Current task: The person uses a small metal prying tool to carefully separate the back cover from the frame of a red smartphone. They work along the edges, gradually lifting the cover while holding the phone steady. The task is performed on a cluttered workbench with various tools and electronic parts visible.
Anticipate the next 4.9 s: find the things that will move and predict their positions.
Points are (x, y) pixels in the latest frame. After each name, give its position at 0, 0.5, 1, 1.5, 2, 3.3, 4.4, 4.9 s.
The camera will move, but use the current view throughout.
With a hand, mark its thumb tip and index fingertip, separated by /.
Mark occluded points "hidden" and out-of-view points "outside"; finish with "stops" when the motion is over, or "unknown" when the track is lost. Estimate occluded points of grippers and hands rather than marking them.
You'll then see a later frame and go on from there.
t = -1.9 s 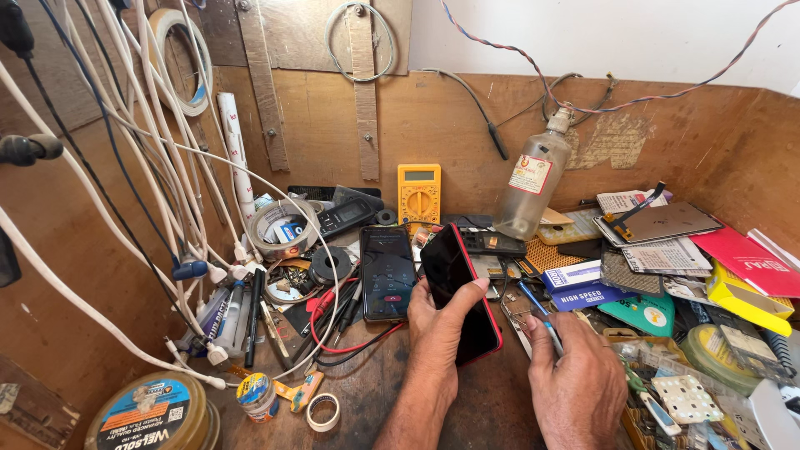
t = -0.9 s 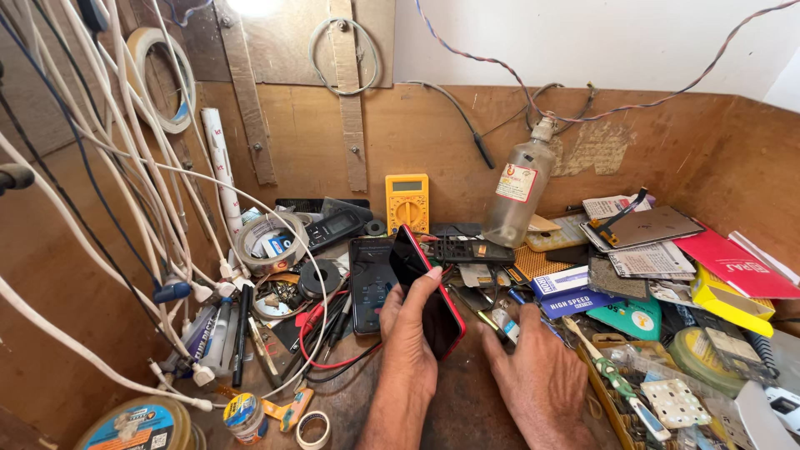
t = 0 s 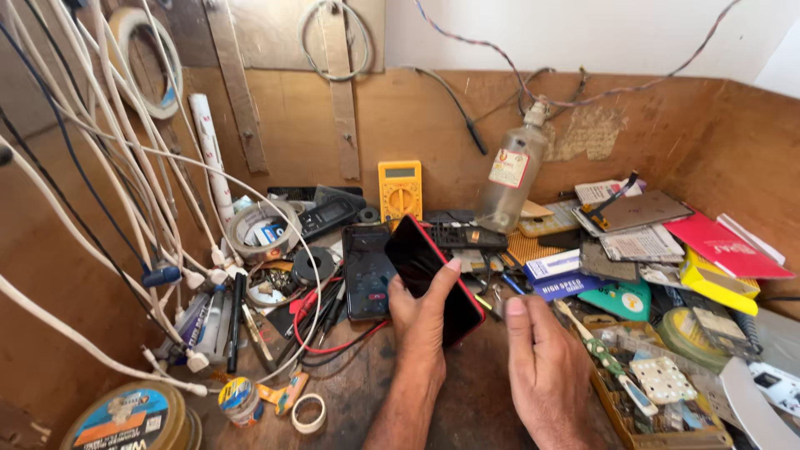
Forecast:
small tube-shaped tool with metal tip: (502, 320) (523, 340) (515, 343) (508, 338) (517, 333) (529, 340) (523, 338) (521, 339)
left hand: (454, 266)/(433, 259) (449, 262)/(417, 262) (450, 262)/(413, 261) (451, 263)/(412, 261) (457, 262)/(416, 257) (474, 271)/(424, 262) (465, 267)/(437, 266) (467, 265)/(436, 268)
right hand: (517, 305)/(516, 310) (501, 312)/(511, 313) (496, 317)/(504, 312) (489, 321)/(502, 328) (494, 318)/(499, 326) (507, 316)/(513, 321) (497, 321)/(501, 313) (494, 320)/(499, 314)

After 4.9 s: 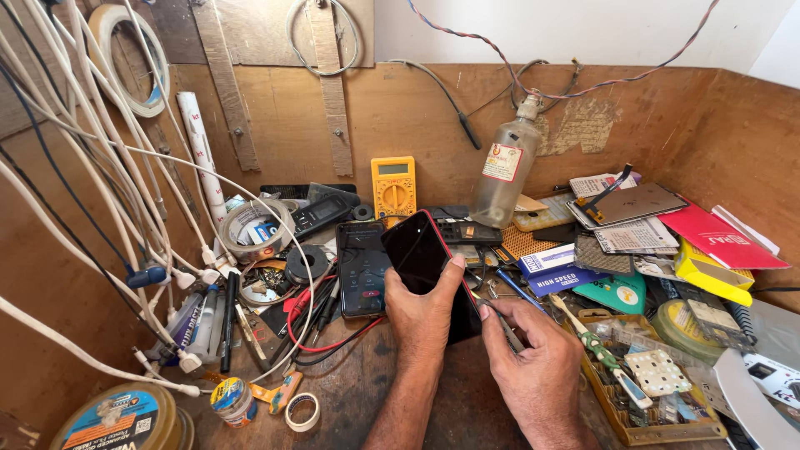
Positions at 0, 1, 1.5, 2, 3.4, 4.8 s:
red smartphone: (431, 278) (431, 275) (431, 274) (423, 277) (406, 277) (406, 271)
small tube-shaped tool with metal tip: (506, 329) (500, 329) (502, 328) (515, 320) (491, 325) (492, 368)
left hand: (458, 258)/(428, 261) (463, 259)/(422, 263) (461, 258)/(423, 260) (442, 254)/(420, 252) (417, 252)/(399, 257) (428, 248)/(398, 248)
right hand: (486, 312)/(491, 305) (487, 317)/(494, 309) (486, 316)/(491, 311) (501, 300)/(505, 300) (474, 308)/(479, 314) (478, 313)/(477, 322)

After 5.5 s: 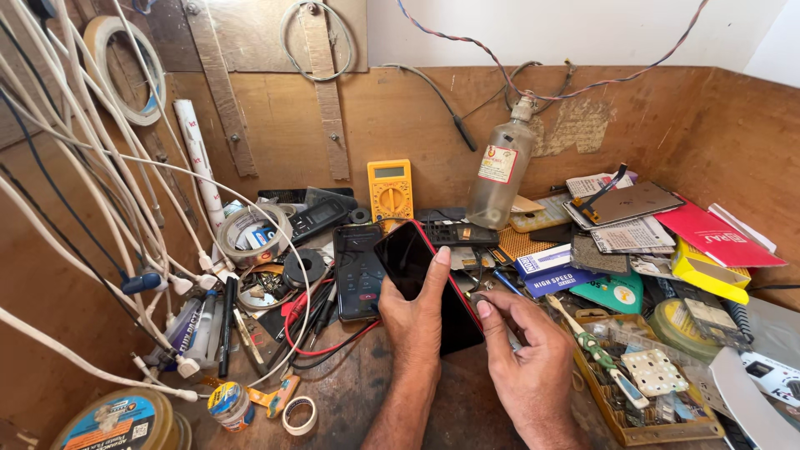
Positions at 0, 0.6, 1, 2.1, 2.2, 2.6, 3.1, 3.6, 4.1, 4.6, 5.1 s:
red smartphone: (429, 288) (422, 287) (422, 284) (428, 286) (428, 284) (433, 284) (431, 286) (430, 291) (425, 304) (434, 295) (437, 299)
left hand: (441, 256)/(431, 255) (445, 254)/(418, 264) (450, 254)/(409, 268) (456, 257)/(414, 266) (460, 258)/(414, 270) (468, 266)/(416, 269) (465, 270)/(415, 270) (463, 275)/(415, 279) (457, 278)/(406, 278) (463, 276)/(412, 281) (469, 276)/(419, 275)
right hand: (483, 306)/(485, 296) (480, 312)/(480, 297) (478, 318)/(482, 303) (483, 315)/(489, 304) (484, 313)/(488, 304) (483, 317)/(490, 310) (485, 316)/(492, 316) (483, 319)/(490, 317) (482, 320)/(490, 313) stops

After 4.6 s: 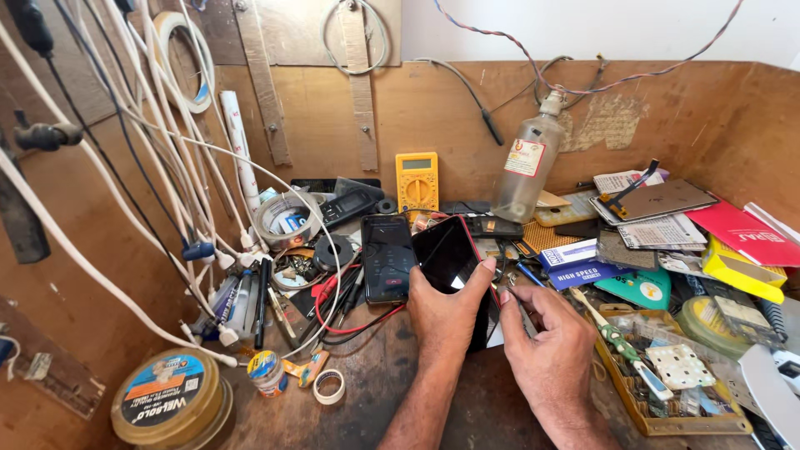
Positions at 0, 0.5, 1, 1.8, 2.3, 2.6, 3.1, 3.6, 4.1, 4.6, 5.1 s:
red smartphone: (460, 281) (463, 285) (455, 281) (419, 273) (417, 272) (416, 272) (417, 275) (425, 270) (435, 272) stops
small tube-shaped tool with metal tip: (524, 318) (525, 320) (530, 317) (493, 331) (488, 336) (486, 334) (485, 337) (501, 331) (524, 323) stops
left hand: (489, 264)/(439, 267) (495, 264)/(446, 262) (484, 260)/(445, 256) (424, 243)/(406, 234) (414, 242)/(404, 234) (415, 244)/(402, 238) (416, 244)/(404, 239) (436, 243)/(409, 235) (461, 249)/(423, 247) (464, 253)/(422, 255) (466, 253)/(421, 256)
right hand: (507, 299)/(513, 292) (509, 301)/(514, 296) (513, 293)/(516, 292) (492, 302)/(494, 298) (488, 298)/(492, 297) (485, 296)/(488, 295) (486, 300)/(489, 297) (505, 299)/(505, 289) (502, 304)/(501, 293) (495, 308)/(497, 294) (495, 311)/(497, 298)

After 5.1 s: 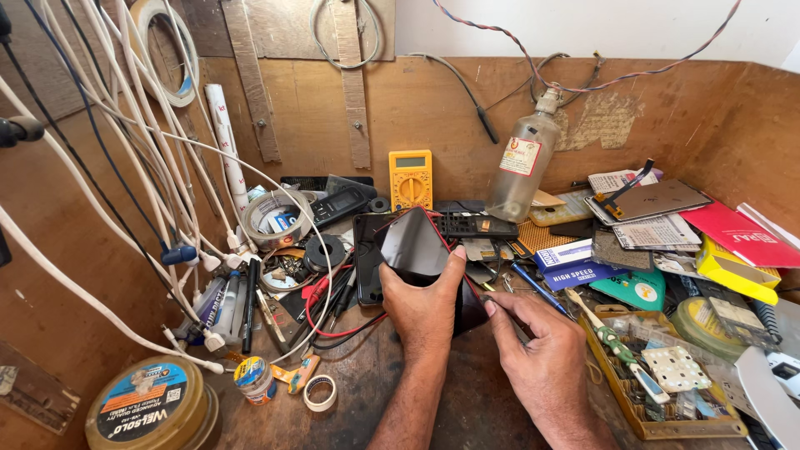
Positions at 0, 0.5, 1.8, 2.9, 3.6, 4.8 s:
left hand: (459, 248)/(412, 252) (461, 249)/(413, 254) (459, 247)/(411, 251) (455, 242)/(416, 252) (469, 245)/(428, 258) (474, 249)/(433, 260)

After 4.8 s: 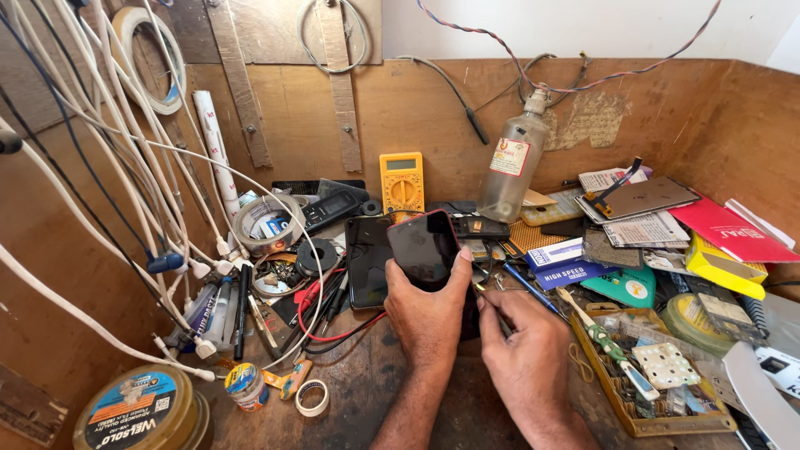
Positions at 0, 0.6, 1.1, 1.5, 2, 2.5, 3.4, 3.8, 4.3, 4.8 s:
red smartphone: (434, 275) (440, 277) (425, 272) (397, 275) (396, 276) (393, 276) (396, 279) (397, 275) (404, 259) (472, 279)
small tube-shaped tool with metal tip: (501, 320) (506, 317) (507, 320) (485, 335) (471, 332) (466, 332) (477, 328) (476, 335) (498, 320) (515, 314)
left hand: (466, 252)/(426, 264) (472, 253)/(427, 264) (445, 244)/(405, 252) (393, 239)/(383, 236) (391, 243)/(385, 240) (390, 242)/(382, 239) (401, 243)/(381, 243) (396, 243)/(382, 239) (390, 235)/(412, 239) (437, 252)/(451, 244)
right hand: (484, 307)/(486, 299) (486, 305)/(487, 298) (489, 298)/(491, 289) (484, 298)/(485, 294) (468, 294)/(471, 290) (463, 297)/(465, 298) (469, 299)/(471, 301) (471, 291)/(467, 296) (498, 287)/(493, 281) (518, 286)/(512, 288)

